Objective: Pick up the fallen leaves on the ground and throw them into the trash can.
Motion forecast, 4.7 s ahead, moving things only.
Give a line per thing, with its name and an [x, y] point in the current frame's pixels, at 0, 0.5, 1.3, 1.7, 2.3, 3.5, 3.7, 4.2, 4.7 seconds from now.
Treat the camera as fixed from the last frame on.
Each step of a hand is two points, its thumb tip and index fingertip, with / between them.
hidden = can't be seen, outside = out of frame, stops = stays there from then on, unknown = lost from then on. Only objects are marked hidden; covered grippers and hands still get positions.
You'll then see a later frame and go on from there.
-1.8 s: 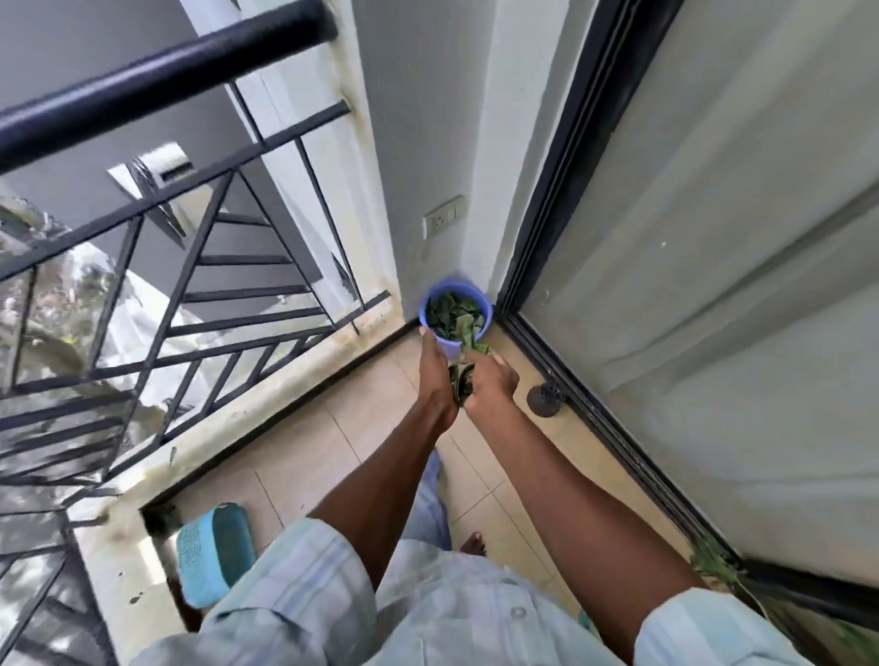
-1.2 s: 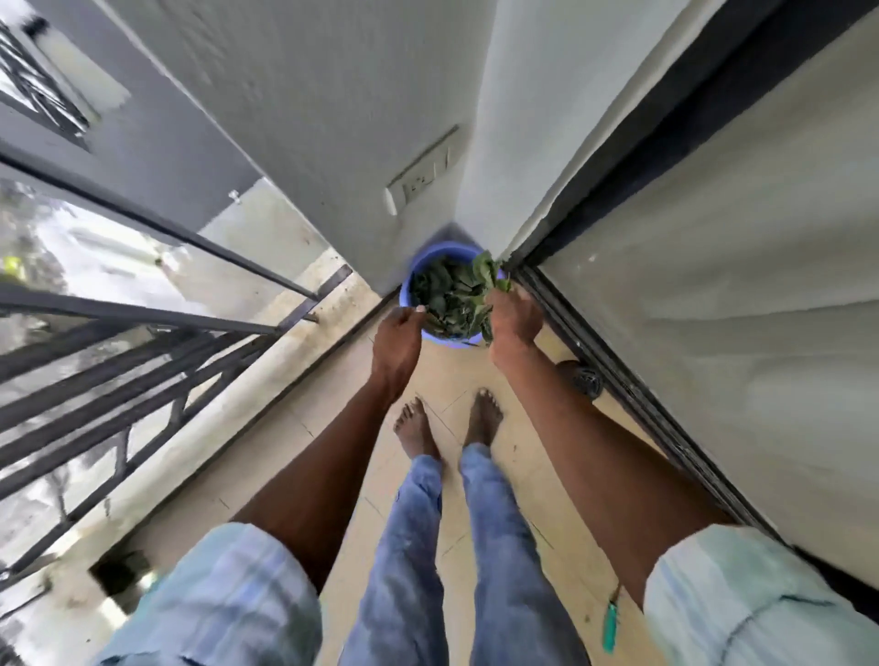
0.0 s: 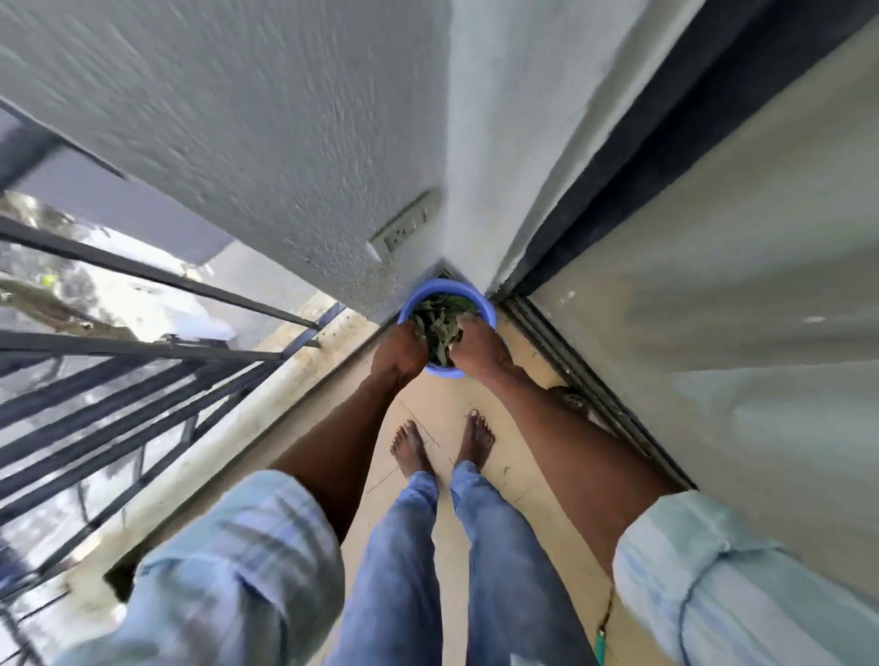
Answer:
left hand: [418, 340]/[422, 344] [468, 445]/[448, 438] outside outside outside outside outside outside outside
right hand: [462, 343]/[461, 318] [522, 468]/[526, 438] outside outside outside outside outside outside outside

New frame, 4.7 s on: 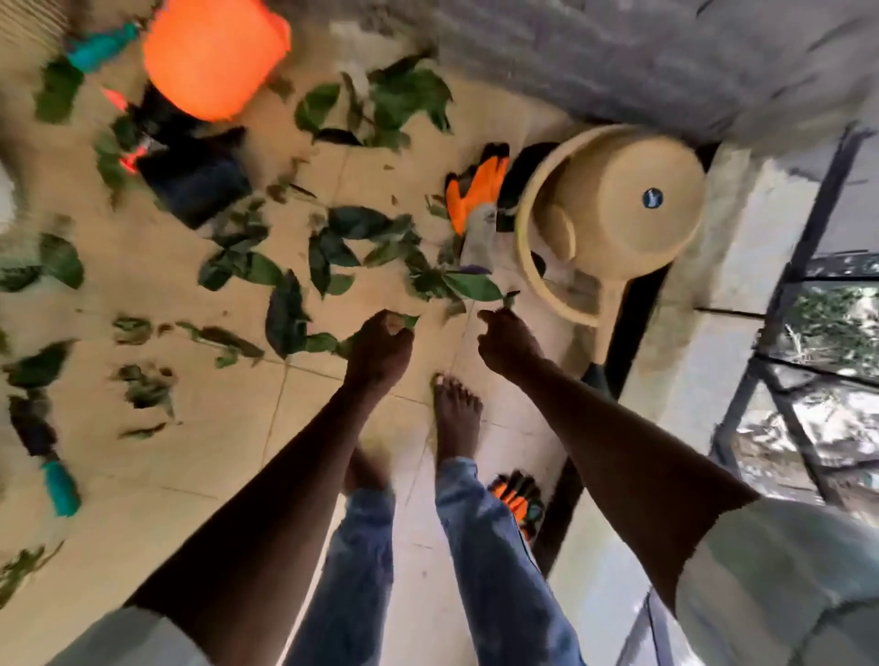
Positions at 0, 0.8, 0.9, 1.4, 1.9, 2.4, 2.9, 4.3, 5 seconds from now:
bunch of dark green leaves: [456, 284] [442, 345] [441, 339] [421, 330] [420, 338] [401, 363] [389, 383] [376, 369] [380, 372]
left hand: [407, 332]/[403, 324] [454, 319]/[461, 315] [446, 325]/[453, 313] [429, 300]/[435, 303] [433, 325]/[437, 307] [401, 325]/[416, 339] [386, 354]/[392, 352] [374, 343]/[379, 339] [376, 335]/[384, 335]
right hand: [485, 333]/[481, 310] [452, 330]/[447, 325] [467, 316]/[458, 308] [507, 285]/[520, 258] [494, 282]/[533, 259] [497, 317]/[498, 289] [426, 350]/[427, 337] [436, 276]/[433, 272] [439, 316]/[447, 305]

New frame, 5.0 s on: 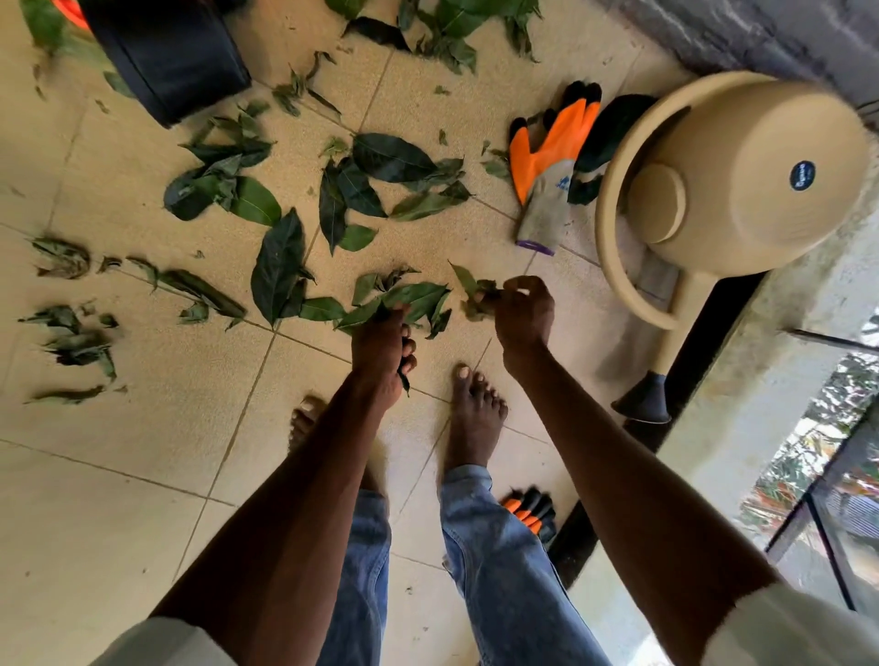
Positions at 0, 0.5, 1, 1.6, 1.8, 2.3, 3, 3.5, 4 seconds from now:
bunch of dark green leaves: [404, 360] [382, 378] [378, 394] [347, 410] [338, 412] [332, 416] [322, 411] [328, 411] [311, 417]
long green leaf: [401, 302] [401, 302] [401, 302] [401, 302] [402, 324] [398, 335] [344, 351] [362, 320] [384, 314]
left hand: [404, 310]/[413, 312] [389, 359]/[385, 352] [375, 371]/[380, 361] [350, 380]/[345, 387] [340, 382]/[337, 389] [334, 384]/[330, 392] [322, 381]/[318, 388] [326, 379]/[324, 386] [311, 386]/[308, 395]
right hand: [485, 297]/[498, 284] [376, 381]/[380, 360] [418, 343]/[444, 289] [437, 344]/[431, 342] [405, 333]/[404, 328] [416, 357]/[401, 337] [364, 355]/[354, 340] [380, 321]/[378, 310] [399, 312]/[400, 297]

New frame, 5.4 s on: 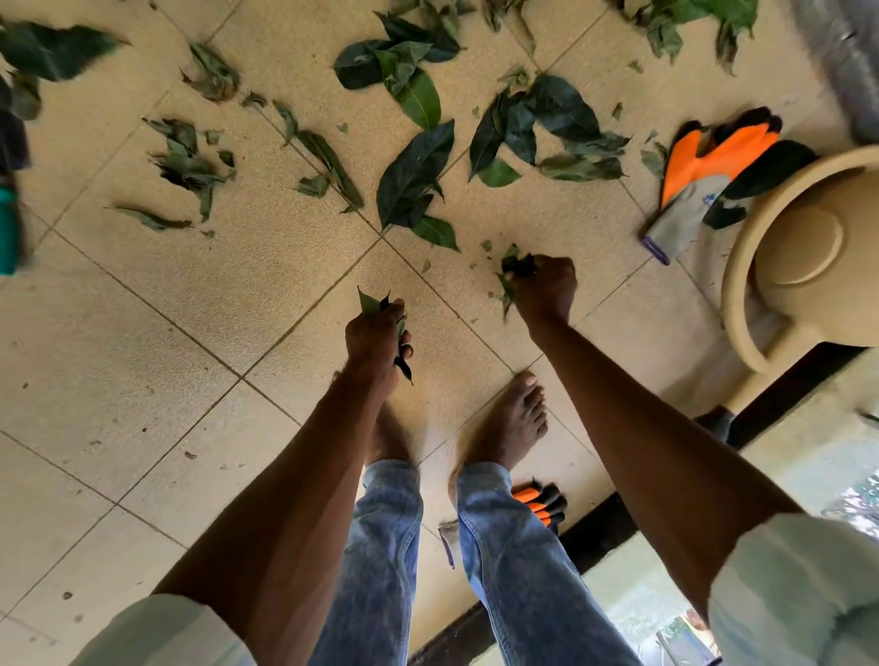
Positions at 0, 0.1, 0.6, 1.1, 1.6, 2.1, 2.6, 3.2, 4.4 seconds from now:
bunch of dark green leaves: [397, 335] [400, 339] [393, 352] [359, 290] [381, 296] [376, 285] [394, 296] [348, 251] [299, 286]
long green leaf: [512, 277] [497, 299] [417, 310] hidden hidden hidden hidden hidden hidden
large dark green leaf: [413, 173] [413, 173] [413, 173] [413, 173] [413, 173] [408, 179] [453, 219] [356, 227] hidden
bunch of shriveled leaves: [330, 167] [330, 167] [330, 167] [330, 167] [330, 167] [330, 167] [330, 167] [330, 167] [316, 197]
left hand: [405, 307]/[402, 316] [407, 310]/[404, 318] [385, 293]/[407, 313] [358, 267]/[358, 272] [371, 275]/[373, 280] [369, 260]/[372, 265] [386, 267]/[387, 272] [355, 230]/[354, 228] [298, 279]/[287, 271]
right hand: [507, 270]/[519, 272] [496, 296]/[508, 291] [404, 319]/[417, 307] [407, 258]/[411, 242] [440, 246]/[432, 235] [419, 224]/[416, 217] [456, 225]/[460, 213] [354, 245]/[381, 211] [329, 210]/[296, 158]

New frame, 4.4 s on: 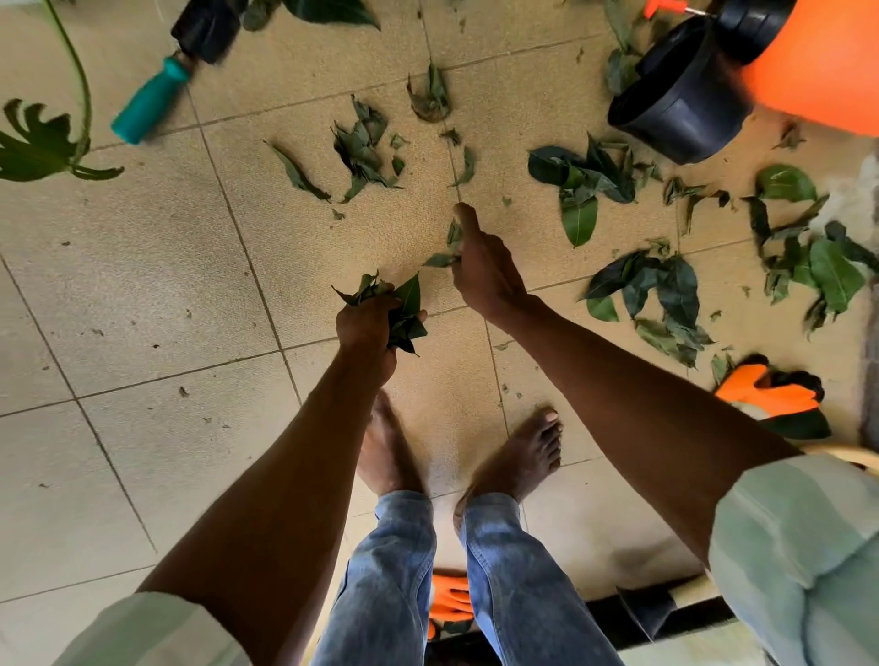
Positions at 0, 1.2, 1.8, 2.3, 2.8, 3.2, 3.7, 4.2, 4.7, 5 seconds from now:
bunch of dark green leaves: [398, 313] [381, 264] [372, 267] [328, 291] [322, 309] [291, 321] [295, 334] [305, 324] [309, 319] [315, 291]
bunch of shriveled leaves: [452, 243] [435, 159] [434, 202] [354, 194] [375, 235] [298, 227] [320, 200] [354, 260] [385, 207] [369, 191]
left hand: [402, 308]/[395, 293] [385, 259]/[374, 245] [377, 263]/[365, 249] [330, 286]/[318, 275] [325, 305]/[312, 292] [292, 314]/[279, 304] [297, 327]/[282, 317] [308, 320]/[294, 309] [311, 312]/[298, 303] [316, 285]/[304, 276]
right hand: [461, 264]/[461, 208] [457, 156]/[440, 149] [455, 207]/[434, 188] [367, 198]/[357, 191] [413, 250]/[374, 218] [306, 217]/[301, 218] [344, 202]/[319, 187] [380, 260]/[371, 254] [413, 222]/[399, 193] [397, 198]/[384, 176]

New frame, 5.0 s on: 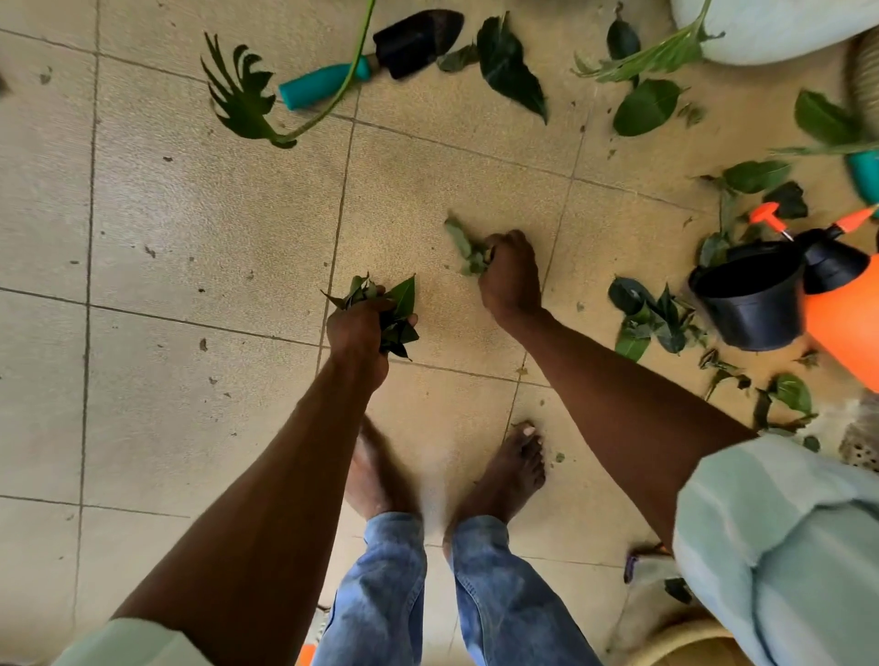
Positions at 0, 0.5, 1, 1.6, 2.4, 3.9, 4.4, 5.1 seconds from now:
bunch of dark green leaves: [390, 316] [392, 225] [391, 246] [424, 250] [498, 224] [479, 237] [418, 296] [341, 471]
bunch of shriveled leaves: [468, 246] [471, 75] [459, 157] [493, 194] [559, 163] [638, 115] [499, 262] [516, 451]
broad dark pointed leaf: [508, 66] [493, 42] hidden hidden hidden hidden hidden hidden
oval green leaf: [646, 107] [646, 107] [646, 107] [646, 107] [565, 170] hidden hidden hidden
small dark leaf: [622, 40] [622, 40] [622, 40] [622, 40] [622, 40] [643, 115] hidden hidden
left hand: [394, 311]/[387, 298] [398, 220]/[392, 205] [396, 243]/[391, 228] [431, 247]/[425, 231] [505, 221]/[501, 206] [485, 235]/[481, 218] [427, 293]/[419, 276] [357, 465]/[343, 425]
right hand: [494, 265]/[489, 240] [503, 87]/[511, 44] [487, 170]/[478, 98] [520, 211]/[510, 188] [587, 182]/[584, 140] [674, 119]/[683, 96] [524, 279]/[515, 244] [484, 465]/[489, 449]

